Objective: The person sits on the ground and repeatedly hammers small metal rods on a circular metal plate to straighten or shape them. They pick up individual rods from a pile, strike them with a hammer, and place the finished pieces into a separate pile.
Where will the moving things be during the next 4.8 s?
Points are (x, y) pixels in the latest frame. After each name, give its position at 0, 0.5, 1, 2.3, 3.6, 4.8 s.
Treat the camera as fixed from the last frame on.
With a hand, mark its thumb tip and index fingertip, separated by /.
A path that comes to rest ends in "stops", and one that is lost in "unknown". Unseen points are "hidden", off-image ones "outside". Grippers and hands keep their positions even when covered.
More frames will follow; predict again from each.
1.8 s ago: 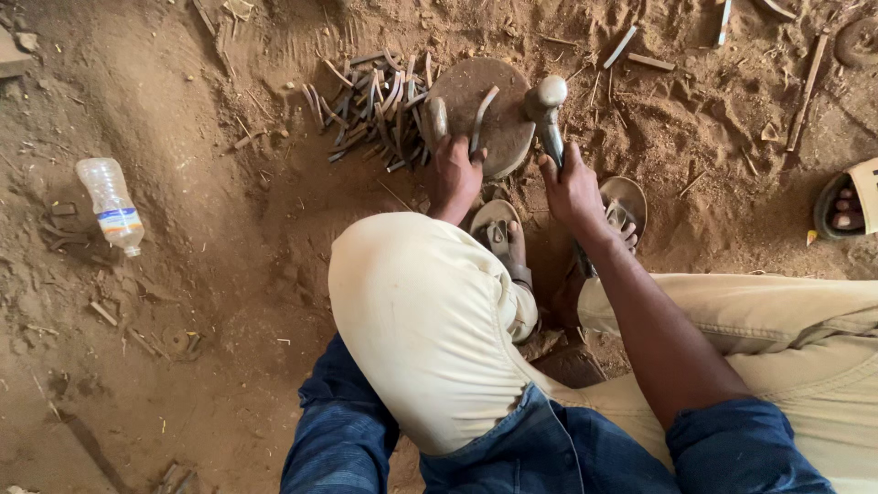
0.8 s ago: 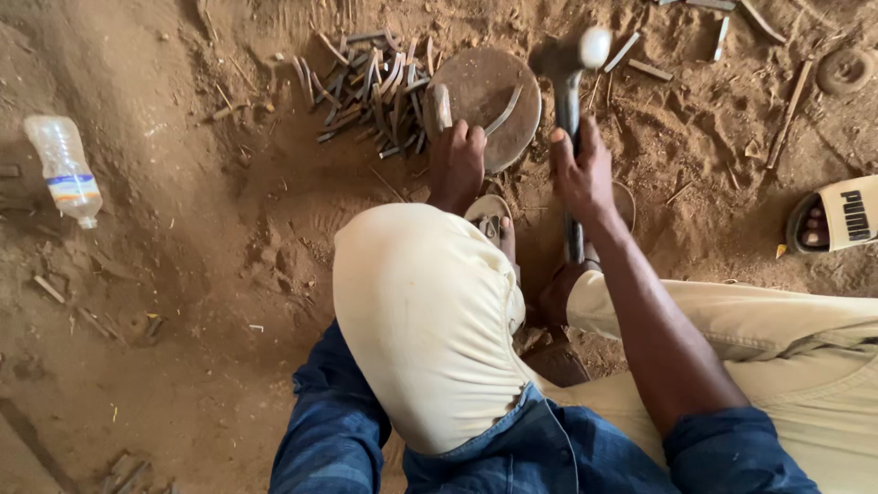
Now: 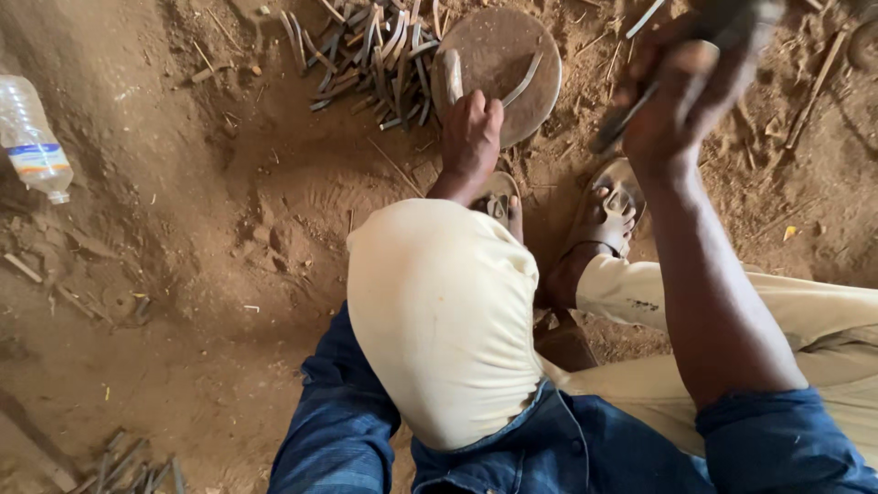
metal-handled hammer: (686, 62) (576, 81) (578, 107) (579, 102) (588, 113) (586, 105)
long bent metal rod: (523, 84) (526, 82) (519, 78) (506, 66) (481, 72) (477, 66)
left hand: (486, 111)/(488, 114) (494, 120)/(496, 119) (486, 111)/(489, 112) (501, 90)/(500, 101) (457, 71)/(438, 70) (452, 57)/(435, 86)
right hand: (682, 56)/(659, 44) (565, 91)/(570, 102) (556, 127)/(562, 136) (571, 106)/(574, 126) (579, 115)/(582, 136) (581, 109)/(580, 133)

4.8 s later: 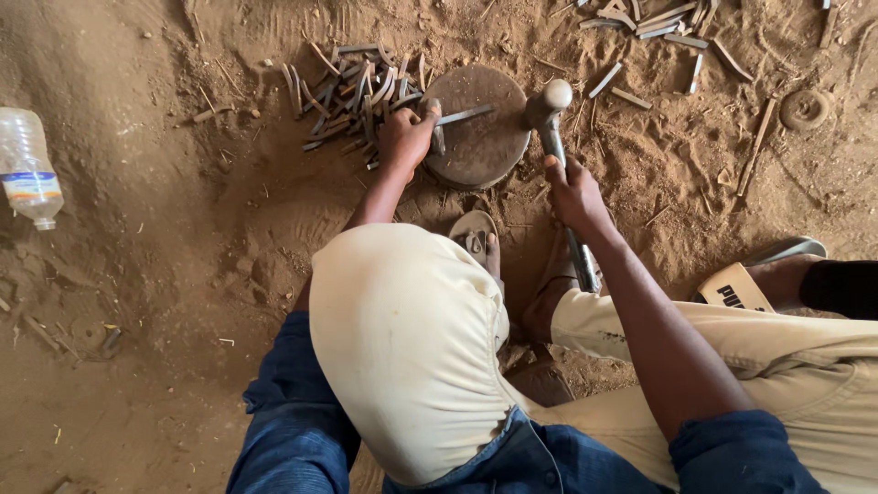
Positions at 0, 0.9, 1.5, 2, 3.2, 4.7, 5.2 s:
metal-handled hammer: (556, 154) (530, 140) (526, 131) (556, 106) (526, 139) (509, 138) (503, 144)
left hand: (438, 108)/(423, 132) (438, 108)/(432, 130) (434, 104)/(414, 125) (445, 117)/(429, 124) (442, 114)/(428, 119) (441, 110)/(434, 118) (429, 122)/(410, 135)
right hand: (551, 156)/(552, 178) (523, 150)/(525, 158) (521, 153)/(515, 164) (550, 138)/(544, 130) (515, 166)/(514, 159) (508, 155)/(516, 174) (510, 176)/(507, 172)

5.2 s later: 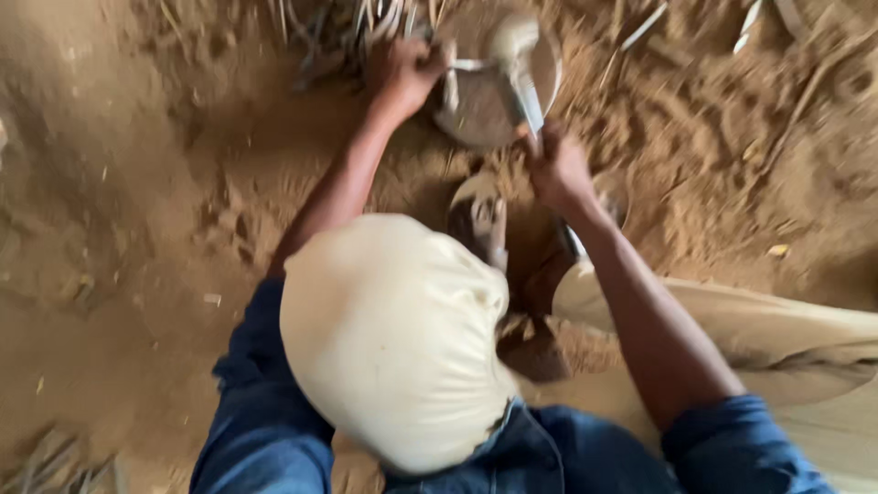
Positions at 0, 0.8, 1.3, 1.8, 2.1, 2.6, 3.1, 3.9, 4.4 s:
metal-handled hammer: (528, 103) (560, 125) (551, 119) (702, 111) (553, 105) (554, 136) (550, 144) (525, 161) (523, 194)
long bent metal rod: (466, 65) (485, 100) (490, 99) (487, 97) (479, 98) (470, 94) (391, 25) hidden hidden
left hand: (445, 63)/(423, 77) (474, 132)/(471, 140) (476, 135)/(480, 161) (473, 128)/(478, 154) (469, 128)/(472, 153) (460, 118)/(470, 145) (371, 51)/(363, 74) outside outside
right hand: (532, 141)/(529, 135) (556, 141)/(557, 150) (548, 141)/(552, 138) (662, 138)/(604, 128) (542, 159)/(549, 175) (550, 150)/(552, 178) (540, 155)/(542, 178) (516, 174)/(521, 192) (519, 193)/(526, 191)

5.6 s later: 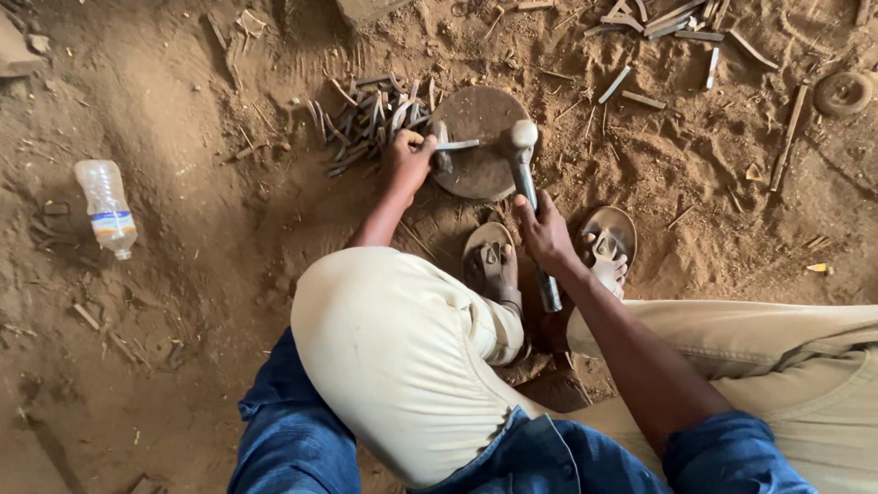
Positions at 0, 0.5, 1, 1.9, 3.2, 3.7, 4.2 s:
metal-handled hammer: (525, 189) (501, 180) (556, 142) (524, 177) (610, 99) (535, 169) (534, 163)
short curved metal rod: (453, 145) (458, 145) (463, 134) (464, 133) (466, 129) (464, 143) (478, 160)
left hand: (433, 140)/(425, 147) (444, 139)/(435, 148) (450, 127)/(437, 137) (450, 125)/(440, 139) (447, 127)/(439, 137) (448, 145)/(453, 165) (474, 182)/(486, 204)
right hand: (518, 198)/(521, 205) (498, 186)/(501, 194) (505, 170)/(500, 165) (522, 185)/(521, 200) (568, 134)/(545, 138) (532, 179)/(537, 197) (530, 176)/(536, 193)

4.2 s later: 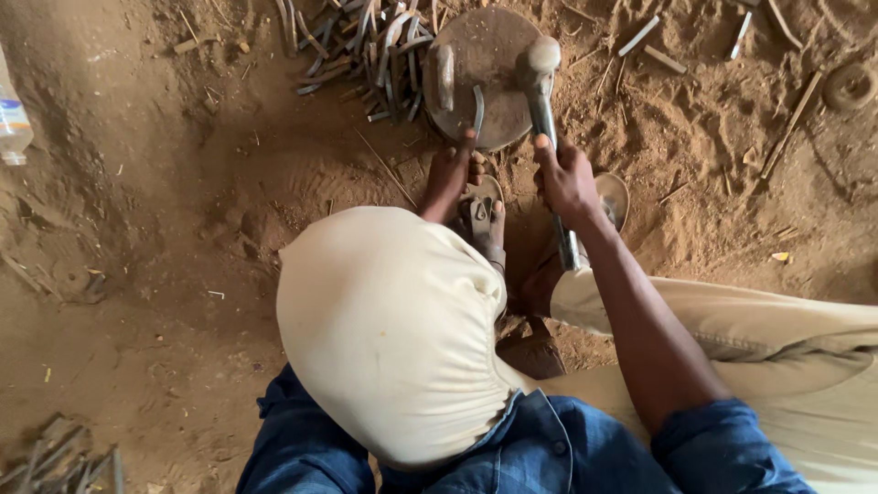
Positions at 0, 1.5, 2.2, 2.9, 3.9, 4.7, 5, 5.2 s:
metal-handled hammer: (545, 123) (501, 126) (546, 131) (547, 129) (643, 75) (553, 145) stops
short curved metal rod: (479, 110) (473, 124) (481, 132) (490, 109) (487, 106) (480, 94) (465, 72) (461, 75)
left hand: (469, 134)/(477, 160) (470, 143)/(472, 157) (472, 149)/(455, 165) (474, 126)/(467, 133) (474, 122)/(466, 133) (467, 113)/(456, 121) (444, 78)/(438, 68) (446, 83)/(435, 75)
right hand: (540, 138)/(539, 157) (503, 139)/(512, 163) (548, 141)/(545, 171) (545, 155)/(544, 156) (606, 119)/(578, 130) (554, 154)/(552, 181) stops

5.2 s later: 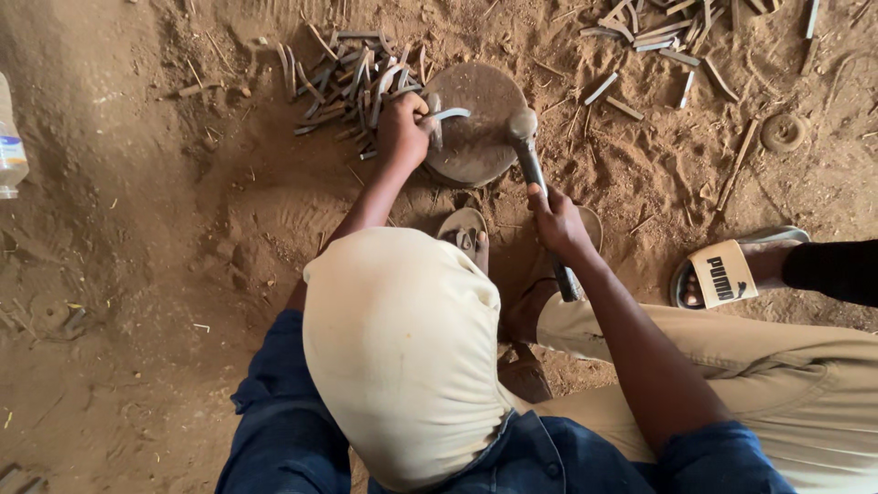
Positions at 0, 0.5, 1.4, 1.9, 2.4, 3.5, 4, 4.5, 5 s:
left hand: (434, 120)/(425, 113) (433, 125)/(426, 112) (424, 113)/(417, 130) (423, 119)/(415, 134) (425, 119)/(417, 133) stops

